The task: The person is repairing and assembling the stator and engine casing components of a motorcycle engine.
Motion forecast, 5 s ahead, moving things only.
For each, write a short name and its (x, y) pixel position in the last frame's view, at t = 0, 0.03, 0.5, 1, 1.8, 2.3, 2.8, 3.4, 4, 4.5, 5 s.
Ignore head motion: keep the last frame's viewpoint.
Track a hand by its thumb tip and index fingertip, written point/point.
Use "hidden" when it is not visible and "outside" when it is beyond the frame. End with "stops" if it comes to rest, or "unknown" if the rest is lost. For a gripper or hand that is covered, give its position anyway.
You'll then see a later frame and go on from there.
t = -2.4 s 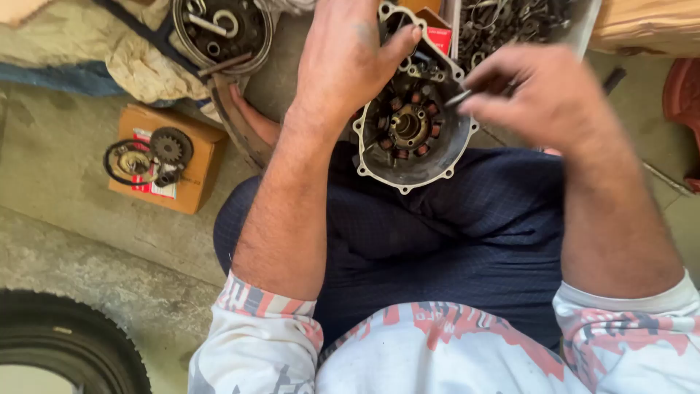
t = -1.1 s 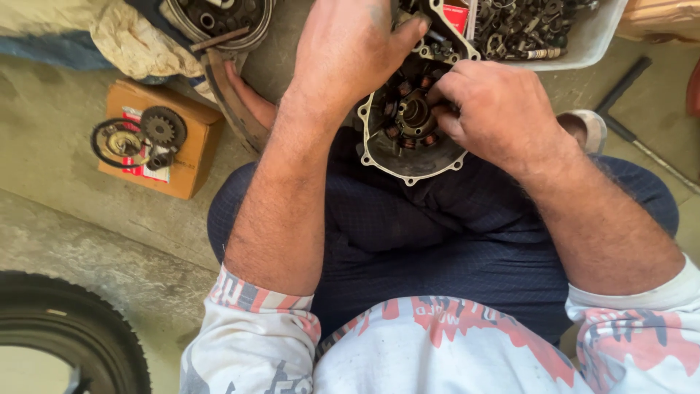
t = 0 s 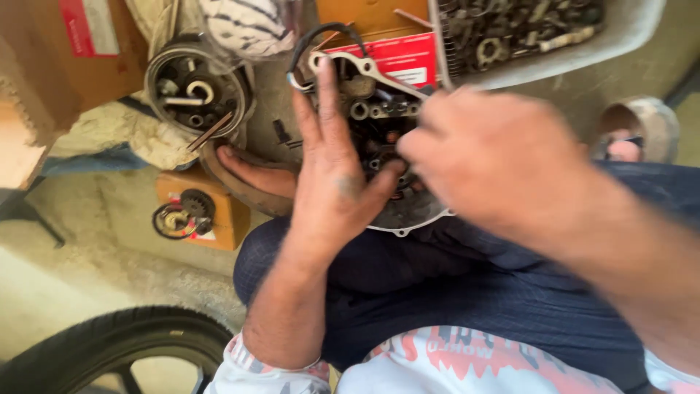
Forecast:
metal engine cover with copper stator coils: (383, 144) (380, 145) (371, 155) (373, 174) (378, 171) (379, 170) (382, 170) (380, 166) (383, 169) (376, 178) (354, 206)
small steel bolt: hidden hidden hidden hidden hidden hidden hidden hidden hidden (500, 55) (409, 172)
left hand: (391, 169)/(321, 70) (386, 170)/(323, 71) (365, 171)/(302, 79) (348, 140)/(262, 66) (345, 117)/(254, 52) (349, 118)/(262, 52) (348, 120)/(264, 48) (348, 123)/(265, 48) (351, 122)/(265, 48) (352, 123)/(252, 58) (412, 189)/(400, 163)
right hand: (424, 165)/(425, 150) (421, 170)/(422, 161) (400, 182)/(409, 175) outside (536, 29)/(549, 11) outside (560, 22)/outside (472, 40)/outside (498, 47)/(530, 18) (501, 71)/(507, 38) (429, 169)/(429, 148)

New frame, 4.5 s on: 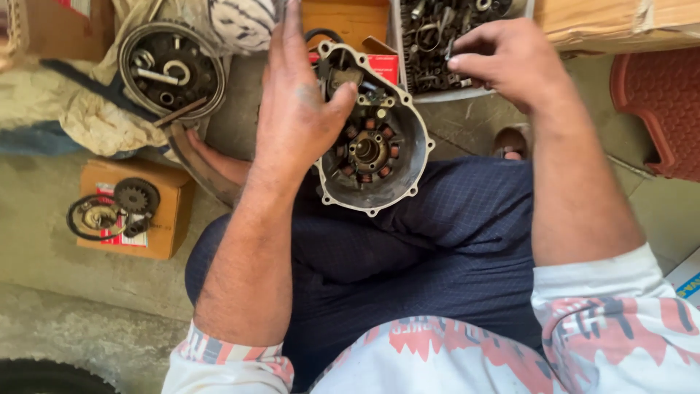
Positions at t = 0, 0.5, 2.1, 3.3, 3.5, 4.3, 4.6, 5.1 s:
metal engine cover with copper stator coils: (366, 134) (367, 128) (350, 132) (374, 132) (380, 127) (407, 120) (450, 113) (417, 125)
small steel bolt: (453, 59) (416, 97) (372, 134) hidden hidden hidden hidden hidden
left hand: (349, 86)/(286, 0) (417, 112)/(417, 78) (312, 49)/(302, 61) (374, 142)/(374, 109) (372, 142)/(366, 119) (385, 127)/(381, 105) (427, 118)/(440, 103) (171, 30)/(158, 12)
right hand: (455, 69)/(456, 49) (429, 98)/(431, 80) (387, 144)/(382, 130) (525, 61)/(524, 55) (673, 99)/(670, 97) (588, 118)/(592, 107) (562, 116)/(562, 101) (500, 73)/(503, 50)

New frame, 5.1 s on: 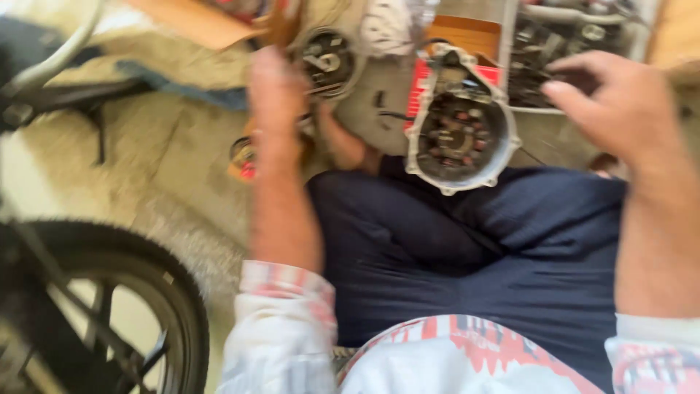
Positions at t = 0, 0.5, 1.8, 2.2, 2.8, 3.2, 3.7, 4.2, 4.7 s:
metal engine cover with copper stator coils: (457, 123) (457, 123) (457, 123) (457, 123) (429, 113) stops
blue T-handle socket wrench: hidden hidden (254, 143) (338, 127) (509, 95) (480, 100) (463, 104) (458, 113) (447, 116)
left hand: (294, 64)/(289, 53) (247, 74)/(234, 62) (217, 195)/(217, 178) unknown
right hand: (550, 92)/(557, 72) (516, 65)/(520, 43) (520, 88)/(527, 45) (494, 124)/(513, 70) (682, 89)/(570, 89) (628, 96)/(513, 73) (549, 112)/(512, 62) (457, 114)/(435, 89) (428, 133)/(459, 90)

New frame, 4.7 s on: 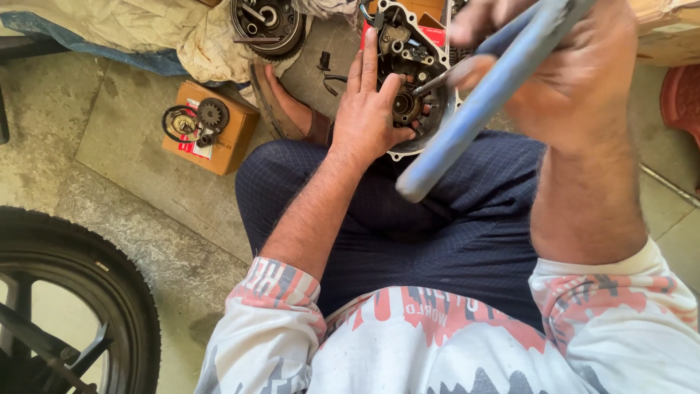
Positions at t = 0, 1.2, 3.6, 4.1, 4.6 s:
metal engine cover with copper stator coils: (408, 88) (407, 88) (418, 78) stops
left hand: (409, 136)/(401, 81) (408, 135)/(400, 80) (418, 126)/(413, 74) (417, 124)/(412, 72) (413, 124)/(408, 70)
right hand: (459, 69)/(498, 25) (505, 38)/outside unknown

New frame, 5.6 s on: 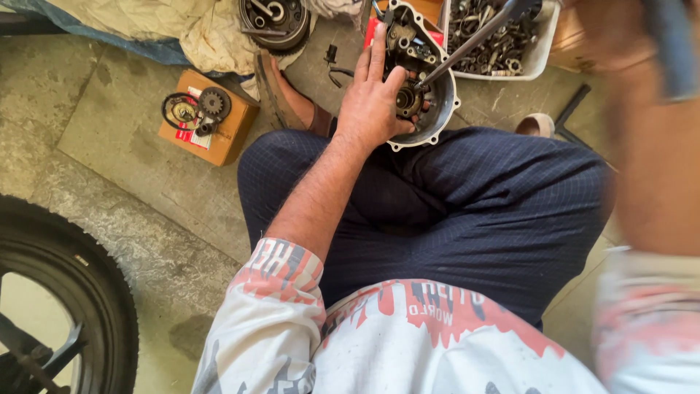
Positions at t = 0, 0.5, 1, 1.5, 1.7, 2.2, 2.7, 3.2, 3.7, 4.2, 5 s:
metal engine cover with copper stator coils: (409, 80) (411, 82) (410, 84) (412, 82) (411, 84) (410, 84) (417, 86) (420, 87) (430, 90) (425, 90) (421, 92)
blue T-handle socket wrench: (486, 59) (487, 42) (473, 35) (491, 35) (483, 22) (458, 9) outside (650, 94) (603, 127) (574, 147) (582, 107)
left hand: (407, 127)/(406, 75) (408, 127)/(408, 75) (406, 131)/(407, 76) (408, 130)/(410, 79) (407, 131)/(408, 79) (405, 132)/(407, 66) (411, 135)/(411, 80) (412, 138)/(413, 82) (411, 140)/(429, 81) (398, 134)/(422, 80) (408, 118)/(415, 66)

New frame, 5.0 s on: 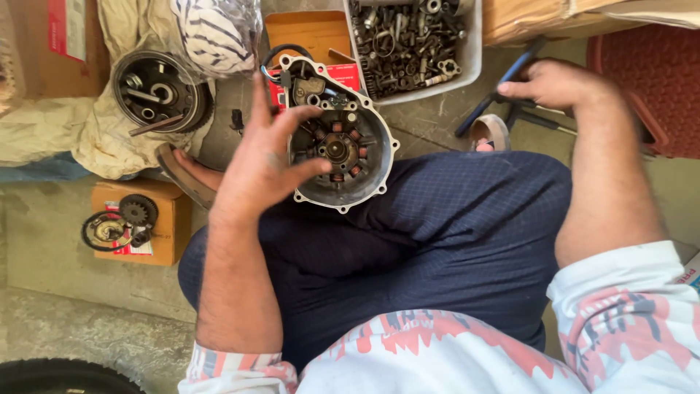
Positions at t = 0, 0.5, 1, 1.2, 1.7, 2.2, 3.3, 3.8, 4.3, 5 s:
blue T-handle socket wrench: (536, 101) (515, 67) (515, 67) (515, 67) (515, 67) (515, 67) (515, 67) (515, 67) hidden hidden
left hand: (332, 172)/(319, 109) (300, 63)/(276, 35) (315, 78)/(293, 49) (316, 82)/(295, 49) (314, 85)/(295, 50) (315, 88)/(295, 51) (315, 89)/(294, 49) (316, 91)/(295, 50) (314, 93)/(294, 50) (313, 95)/(287, 48)
right hand: (499, 93)/(517, 88) (450, 33)/(449, 25) (394, 88)/(402, 75) (386, 87)/(399, 80) (433, 45)/(459, 31) (425, 66)/(424, 55) (406, 40)/(420, 30) (431, 40)/(444, 34) (436, 18)/(441, 30) (438, 77)/(449, 67)

